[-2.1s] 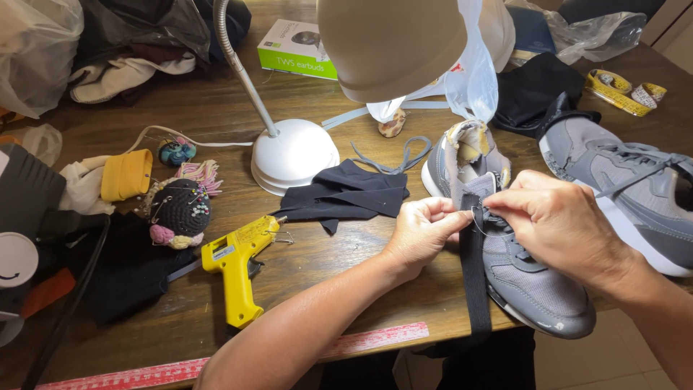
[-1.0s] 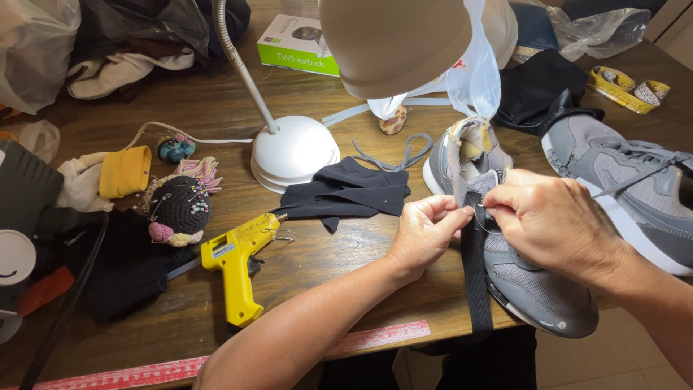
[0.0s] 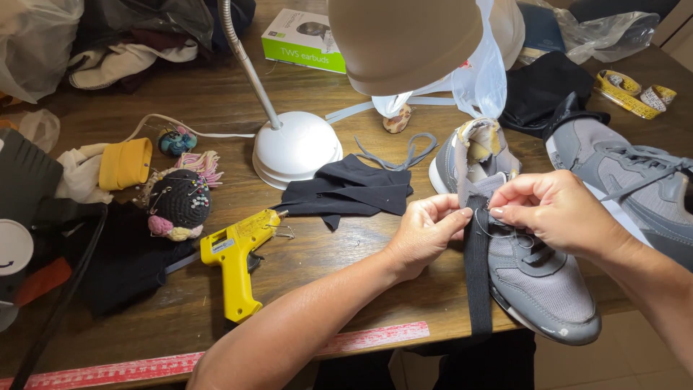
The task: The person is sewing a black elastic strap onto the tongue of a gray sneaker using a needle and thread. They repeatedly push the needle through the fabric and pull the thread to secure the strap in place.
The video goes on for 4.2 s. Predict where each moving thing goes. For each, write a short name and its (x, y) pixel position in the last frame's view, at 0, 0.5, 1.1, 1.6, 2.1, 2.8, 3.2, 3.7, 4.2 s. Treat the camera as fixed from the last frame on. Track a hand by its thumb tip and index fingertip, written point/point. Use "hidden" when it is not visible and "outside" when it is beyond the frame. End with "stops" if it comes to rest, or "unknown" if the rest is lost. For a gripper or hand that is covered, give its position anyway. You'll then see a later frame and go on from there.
gray sneaker: (515, 247) (518, 246) (517, 244) (519, 240) (516, 238) (455, 257) stops
black elastic strap: (476, 265) (477, 265) (476, 265) (480, 266) (472, 269) (466, 192) (453, 197) stops
sewing needle with thread: (487, 211) (487, 212) (485, 211) (490, 211) (479, 213) (475, 196) (472, 187) (465, 188) (461, 187)
left hand: (472, 211)/(479, 209) (472, 213)/(478, 215) (472, 212)/(483, 208) (472, 213)/(481, 208) (479, 224)/(466, 214) (459, 193)/(461, 195) (466, 215)/(453, 212) (460, 212)/(465, 208) (460, 211)/(463, 206)
right hand: (493, 212)/(492, 214) (492, 214)/(491, 216) (488, 217)/(491, 207) (497, 219)/(494, 209) (484, 215)/(463, 191) (484, 198)/(481, 189) (484, 191)/(473, 183) (472, 187)/(471, 190) (468, 188)/(471, 188)

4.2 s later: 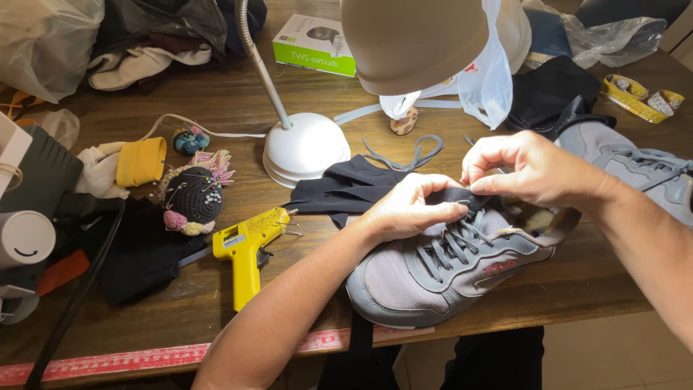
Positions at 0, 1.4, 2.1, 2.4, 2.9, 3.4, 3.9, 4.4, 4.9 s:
gray sneaker: (459, 258) (461, 259) (460, 258) (461, 256) (462, 257) (466, 256) (458, 264) (480, 268) (482, 267)
black elastic strap: (454, 197) (455, 200) (454, 200) (470, 195) (469, 197) (475, 198) (473, 198) stops
sewing needle with thread: (466, 187) (469, 187) (471, 187) (477, 178) (498, 115) (482, 97) (470, 224) (473, 219) (473, 215)
right hand: (472, 189)/(475, 188) (472, 190)/(471, 183) (478, 190)/(472, 184) (471, 159)/(476, 169) (508, 82)/(509, 92) (516, 52)/(511, 65) (479, 234)/(479, 223) (479, 225)/(486, 232) (482, 218)/(481, 222)

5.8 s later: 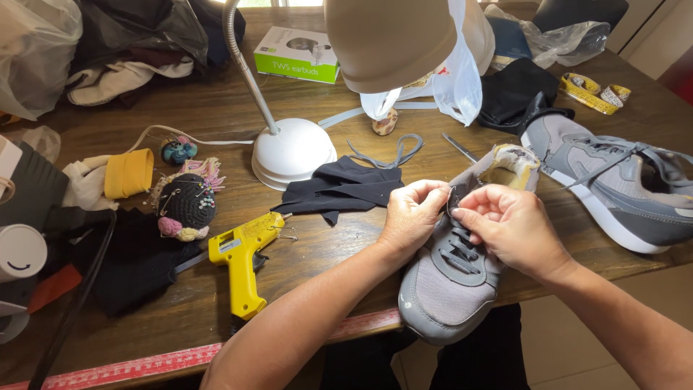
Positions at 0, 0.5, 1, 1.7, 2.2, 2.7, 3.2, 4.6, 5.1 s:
gray sneaker: (461, 251) (460, 253) (462, 250) (464, 253) (491, 240) (500, 269) (514, 267) stops
black elastic strap: (455, 197) (453, 197) (454, 194) (454, 197) (500, 185) (507, 205) (516, 205) (508, 211) (505, 212)
sewing needle with thread: (450, 208) (449, 209) (448, 205) (451, 206) (496, 194) (503, 206) (511, 219) (504, 216) (501, 220)
left hand: (448, 190)/(453, 185) (445, 194)/(452, 189) (446, 193)/(453, 188) (445, 191)/(453, 188) (489, 174)/(497, 181) (491, 199)/(502, 201) (500, 201)/(511, 200) (499, 206)/(509, 203) (494, 206)/(505, 205)
right hand: (459, 215)/(462, 211) (458, 214)/(458, 213) (460, 215)/(458, 212) (459, 210)/(457, 214) (504, 197)/(502, 196) (515, 222)/(511, 220) (522, 222)/(521, 217) (512, 221)/(516, 214) (500, 214)/(502, 205)

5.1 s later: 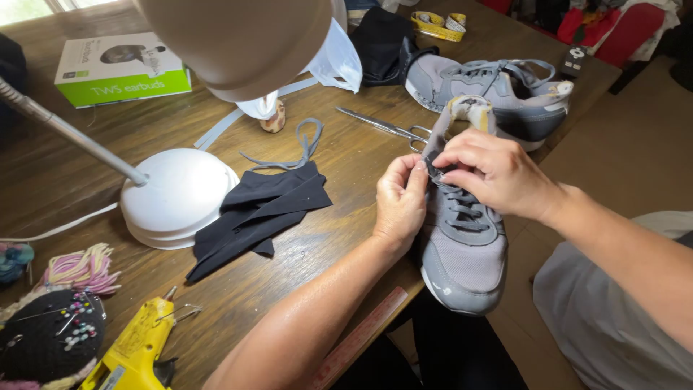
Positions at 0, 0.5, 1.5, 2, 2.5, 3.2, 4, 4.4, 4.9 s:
gray sneaker: (463, 214) (463, 213) (464, 221) (462, 220) (462, 219) (461, 218) (439, 200) (431, 197) (434, 196)
black elastic strap: (432, 166) (435, 164) (437, 167) (434, 166) (435, 168) (436, 166) (405, 157) stops
sewing needle with thread: (440, 179) (435, 173) (443, 179) (439, 177) (441, 177) (441, 171) (417, 147) (410, 140) (407, 61)
left hand: (421, 164)/(429, 159) (424, 166)/(429, 163) (425, 167)/(431, 164) (423, 166)/(431, 159) (426, 164)/(434, 158) (429, 163)/(435, 157) (415, 162)/(417, 146) (409, 162)/(412, 149) (411, 164)/(417, 152)
right hand: (437, 173)/(436, 164) (444, 171)/(442, 169) (451, 183)/(454, 187) (444, 175)/(450, 177) (450, 180)/(454, 181) (447, 168)/(450, 168) (420, 141)/(414, 140) (402, 118)/(402, 123) (412, 33)/(411, 38)

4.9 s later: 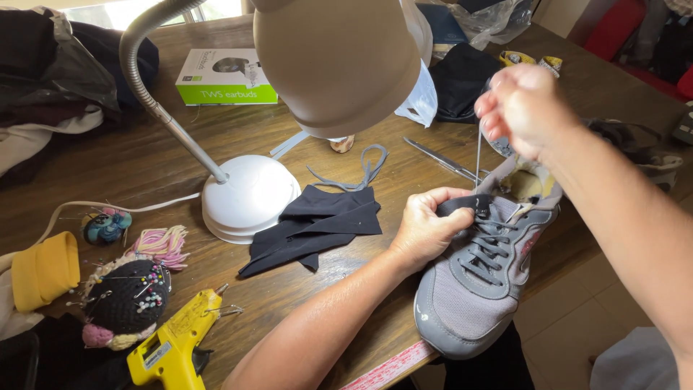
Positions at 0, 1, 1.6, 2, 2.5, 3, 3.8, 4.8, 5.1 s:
gray sneaker: (487, 251) (483, 263) stops
black elastic strap: (460, 205) (462, 204) (460, 207) (477, 204) (477, 203) (475, 201) (468, 204) (447, 232) (440, 238)
sewing needle with thread: (484, 108) (484, 218) (482, 217) (477, 210) (472, 211) (471, 210) (468, 209) (481, 210) (479, 214)
left hand: (468, 214)/(478, 201) (472, 206)/(475, 196) (473, 207)/(472, 195) (474, 204)/(477, 196) (471, 207)/(477, 199) (468, 207)/(474, 198) (461, 200)/(470, 195) (470, 189)/(475, 187) (464, 198)/(469, 193)
right hand: (495, 82)/(493, 88) (496, 217)/(493, 220) (491, 216)/(484, 217) (491, 217)/(489, 219) (489, 220)/(484, 220) (486, 216)/(482, 217) (488, 221)/(481, 211) (493, 217)/(491, 212) (491, 216)/(489, 213)

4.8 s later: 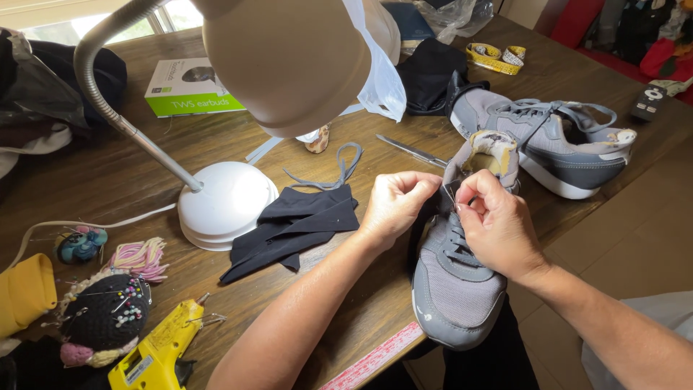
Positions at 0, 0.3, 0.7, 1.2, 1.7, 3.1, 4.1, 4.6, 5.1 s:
gray sneaker: (460, 248) (460, 249) (461, 249) (464, 249) (465, 250) (466, 246) (461, 242) (442, 252) (435, 254)
black elastic strap: (422, 222) (417, 228) (416, 228) (417, 226) (416, 229) (417, 236) (430, 193) (439, 196) (429, 195)
sewing needle with thread: (452, 197) (450, 202) (443, 202) (445, 200) (448, 205) (443, 196) (461, 203) (490, 97) (439, 174)
left hand: (440, 178)/(446, 176) (436, 188)/(441, 182) (436, 187)/(440, 182) (432, 188)/(435, 183) (432, 188)/(437, 182) (446, 199)/(444, 184) (445, 194)/(445, 185) (436, 202)/(449, 199) (439, 198)/(444, 197)
right hand: (464, 204)/(461, 199) (462, 203)/(459, 199) (457, 202)/(465, 205) (456, 196)/(467, 198) (459, 204)/(459, 196) (452, 199)/(453, 196) (470, 201)/(469, 207) (503, 59)/(509, 57) (450, 175)/(443, 178)

